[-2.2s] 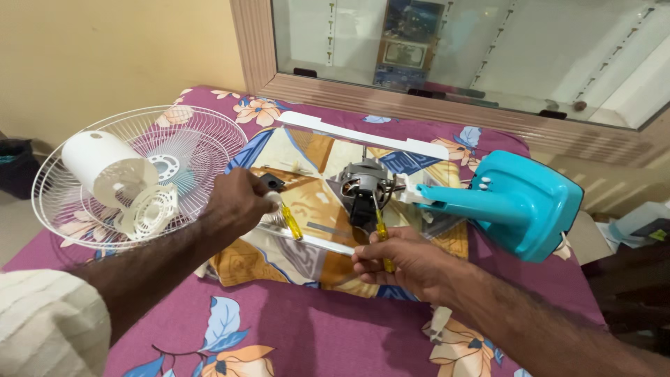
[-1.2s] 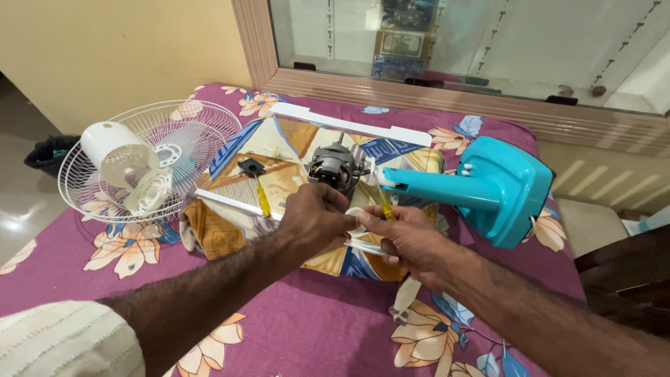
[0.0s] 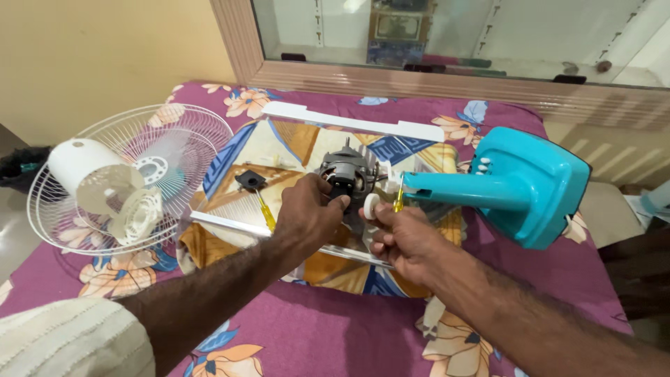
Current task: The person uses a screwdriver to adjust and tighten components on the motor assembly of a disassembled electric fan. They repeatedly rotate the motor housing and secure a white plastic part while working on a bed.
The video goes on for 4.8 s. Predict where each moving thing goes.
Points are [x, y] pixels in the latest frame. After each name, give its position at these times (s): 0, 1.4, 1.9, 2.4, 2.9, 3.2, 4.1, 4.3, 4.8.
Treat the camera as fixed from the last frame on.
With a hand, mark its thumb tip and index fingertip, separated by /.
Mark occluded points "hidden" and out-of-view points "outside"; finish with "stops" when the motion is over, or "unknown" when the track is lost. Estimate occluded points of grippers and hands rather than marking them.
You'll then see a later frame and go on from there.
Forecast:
white plastic gear: [372, 206] [371, 194] [370, 200] [367, 204] [365, 195] [364, 201] [369, 217] [366, 219] [362, 211]
yellow-handled screwdriver: [399, 199] [390, 191] [391, 195] [390, 198] [387, 192] [386, 199] [390, 213] [388, 214] [386, 208]
left hand: [345, 200]/[328, 195] [348, 187]/[338, 201] [348, 191]/[338, 200] [346, 196]/[334, 207] [342, 183]/[335, 197] [340, 191]/[330, 203] [341, 201]/[335, 212] [342, 190]/[335, 206] [344, 184]/[338, 202]
right hand: [377, 201]/[365, 212] [378, 204]/[372, 205] [380, 204]/[376, 212] [374, 207]/[372, 212] [372, 199]/[367, 200] [374, 207]/[368, 208] [376, 226]/[366, 230] [374, 225]/[372, 228] [371, 219]/[362, 224]

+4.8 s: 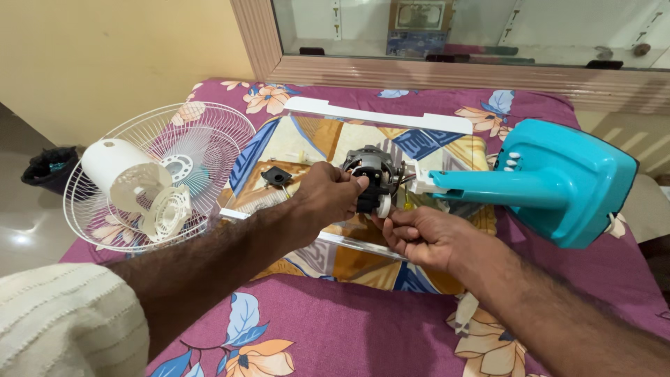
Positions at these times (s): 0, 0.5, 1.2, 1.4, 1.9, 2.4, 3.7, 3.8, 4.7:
white plastic gear: [384, 206] [384, 208] [404, 245] [392, 230] [373, 223] [362, 213] hidden hidden [332, 226]
yellow-handled screwdriver: [408, 203] [411, 204] [427, 221] [422, 208] [406, 198] [514, 194] [583, 208] [599, 208] [584, 195]
grey metal fan motor: [368, 174] [369, 174] [365, 177] [366, 178] [365, 178] [365, 178] [362, 174] [356, 171] [341, 181]
turquoise fan base with stand: [549, 185] [549, 185] [549, 185] [549, 185] [549, 185] [549, 185] [582, 181] [595, 183] [574, 178]
left hand: [367, 179]/[361, 197] [364, 178]/[363, 192] [363, 194]/[355, 207] [364, 184]/[332, 189] [366, 204]/[384, 210] [370, 198]/[373, 205] [378, 195]/[348, 207] [376, 189]/[348, 213] [334, 181]/[344, 210]
right hand: [393, 214]/[384, 219] [392, 215]/[389, 219] [409, 238]/[415, 245] [400, 223]/[400, 227] [384, 207]/[376, 217] [471, 186]/[475, 204] [516, 169]/[520, 175] [530, 163]/[528, 171] [519, 169]/[529, 176]

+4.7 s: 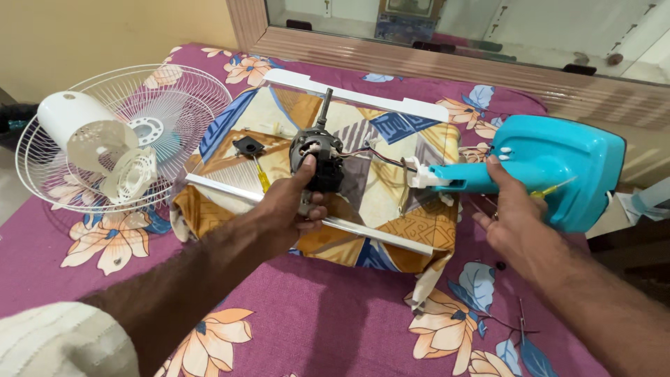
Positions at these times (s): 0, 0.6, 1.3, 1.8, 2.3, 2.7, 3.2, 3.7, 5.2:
white plastic gear: [305, 203] [305, 220] [311, 234] hidden hidden hidden [306, 197] [338, 202] [358, 186]
yellow-handled screwdriver: [546, 192] [517, 160] [486, 127] [487, 151] [463, 144] [413, 145] [388, 154] [373, 176] [384, 164]
turquoise fan base with stand: [538, 174] [552, 151] [476, 119] [487, 131] [478, 131] stops
left hand: [310, 158]/[318, 188] [302, 175]/[316, 205] [303, 184]/[323, 214] [310, 183]/[313, 215] [307, 184]/[305, 209] [306, 195]/[310, 205] [298, 164]/[324, 173] [314, 137]/[364, 176] [337, 208]/[341, 211]
right hand: [490, 162]/[499, 170] [499, 158]/[500, 157] [436, 118]/[444, 128] [446, 142]/[452, 159] [421, 157]/[435, 163] [375, 173]/[394, 163] [352, 179]/[374, 179] [339, 192]/[332, 186] [360, 185]/[359, 180]

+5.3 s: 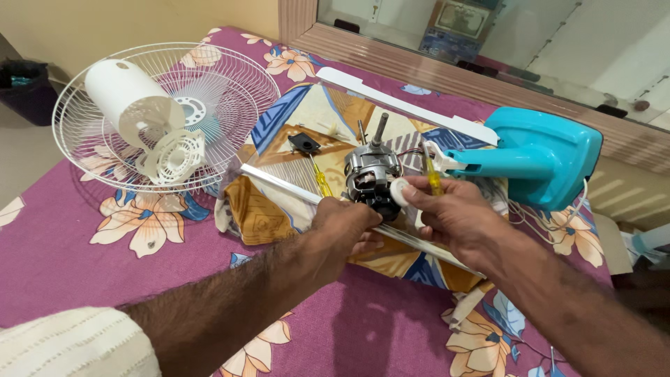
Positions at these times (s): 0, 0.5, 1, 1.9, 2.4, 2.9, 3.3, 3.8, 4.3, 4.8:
white plastic gear: [399, 192] [417, 201] [418, 207] [410, 197] [399, 193] [392, 196] [392, 198] stops
yellow-handled screwdriver: [431, 176] [444, 201] [443, 204] [443, 183] [433, 180] [421, 184] [414, 185] [416, 193] [412, 190] [408, 186]
left hand: [377, 217]/[376, 219] [386, 213]/[375, 218] [381, 215]/[376, 217] [380, 217]/[379, 218] [386, 213]/[379, 216] [392, 211]/[383, 219] [371, 194]/[382, 212] [380, 182]/[395, 209] [383, 189]/[391, 209] [385, 189]/[389, 208]
right hand: [413, 194]/[407, 191] [428, 209]/[417, 210] [426, 217]/[411, 217] [418, 194]/[406, 192] [406, 189]/[394, 191] [396, 195]/[397, 186] [399, 196]/[401, 184] [395, 198]/[399, 180] [397, 194]/[404, 183] [391, 188]/[397, 187]

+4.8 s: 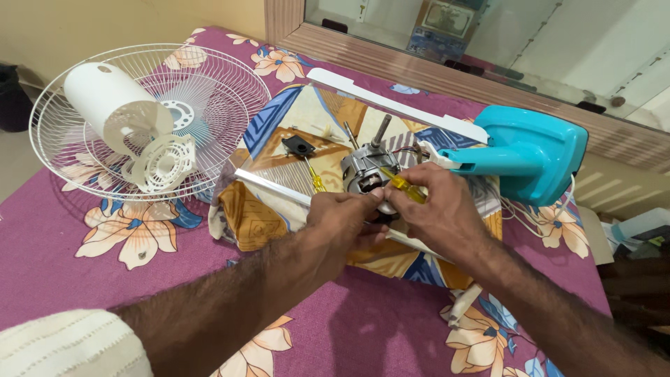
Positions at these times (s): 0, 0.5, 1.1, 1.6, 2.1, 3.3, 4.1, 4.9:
white plastic gear: [385, 203] [386, 207] [396, 194] [399, 198] [408, 185] [423, 196] stops
yellow-handled screwdriver: [403, 185] [397, 194] [424, 169] [425, 169] [429, 170] [435, 187] stops
grey metal fan motor: [367, 174] [367, 173] [369, 171] [368, 169] [370, 173] [379, 177] stops
left hand: [380, 189]/[384, 208] [379, 197]/[387, 206] [391, 184]/[392, 195] [391, 186]/[391, 198] [363, 173]/[373, 191] [397, 216]/[388, 221] stops
right hand: [387, 189]/[391, 187] [393, 204]/[386, 189] [404, 186]/[396, 188] [406, 194]/[408, 185] [419, 184]/[414, 189] [438, 202]/[422, 203] [434, 195]/[424, 204] [438, 196]/[427, 208]

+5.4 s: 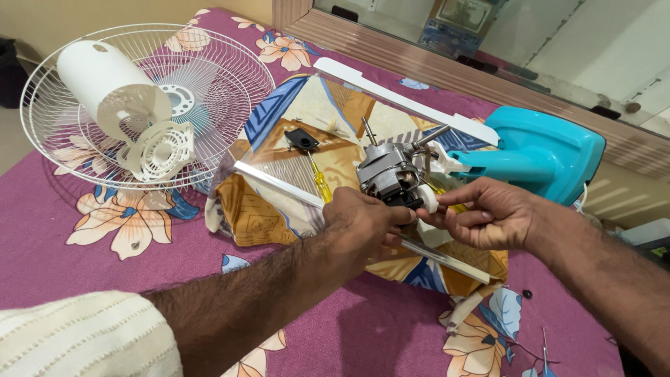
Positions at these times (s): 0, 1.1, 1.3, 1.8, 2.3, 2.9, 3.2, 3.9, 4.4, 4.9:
white plastic gear: [427, 199] [415, 196] [401, 202] [404, 200] [405, 200] [405, 194] [405, 195] [410, 186] stops
yellow-handled screwdriver: [442, 195] [440, 180] [430, 179] [431, 179] [428, 187] [440, 172] [442, 175] [441, 191] [447, 193] [447, 191]
grey metal fan motor: [387, 174] [379, 176] [371, 179] [370, 178] [369, 176] stops
left hand: [407, 216]/[394, 219] [402, 217]/[393, 225] [394, 221]/[389, 229] [395, 223]/[390, 235] [406, 205]/[406, 226] [397, 200]/[404, 221] [397, 201]/[405, 217] [403, 196]/[412, 206] stops
right hand: [441, 197]/[430, 208] [432, 196]/[424, 200] [414, 196]/[408, 197] [411, 202]/[409, 197] [417, 203]/[410, 207] [420, 185]/[422, 193] [424, 185]/[421, 191] [458, 196]/[449, 196] [459, 191]/[455, 196] [459, 190]/[455, 196]

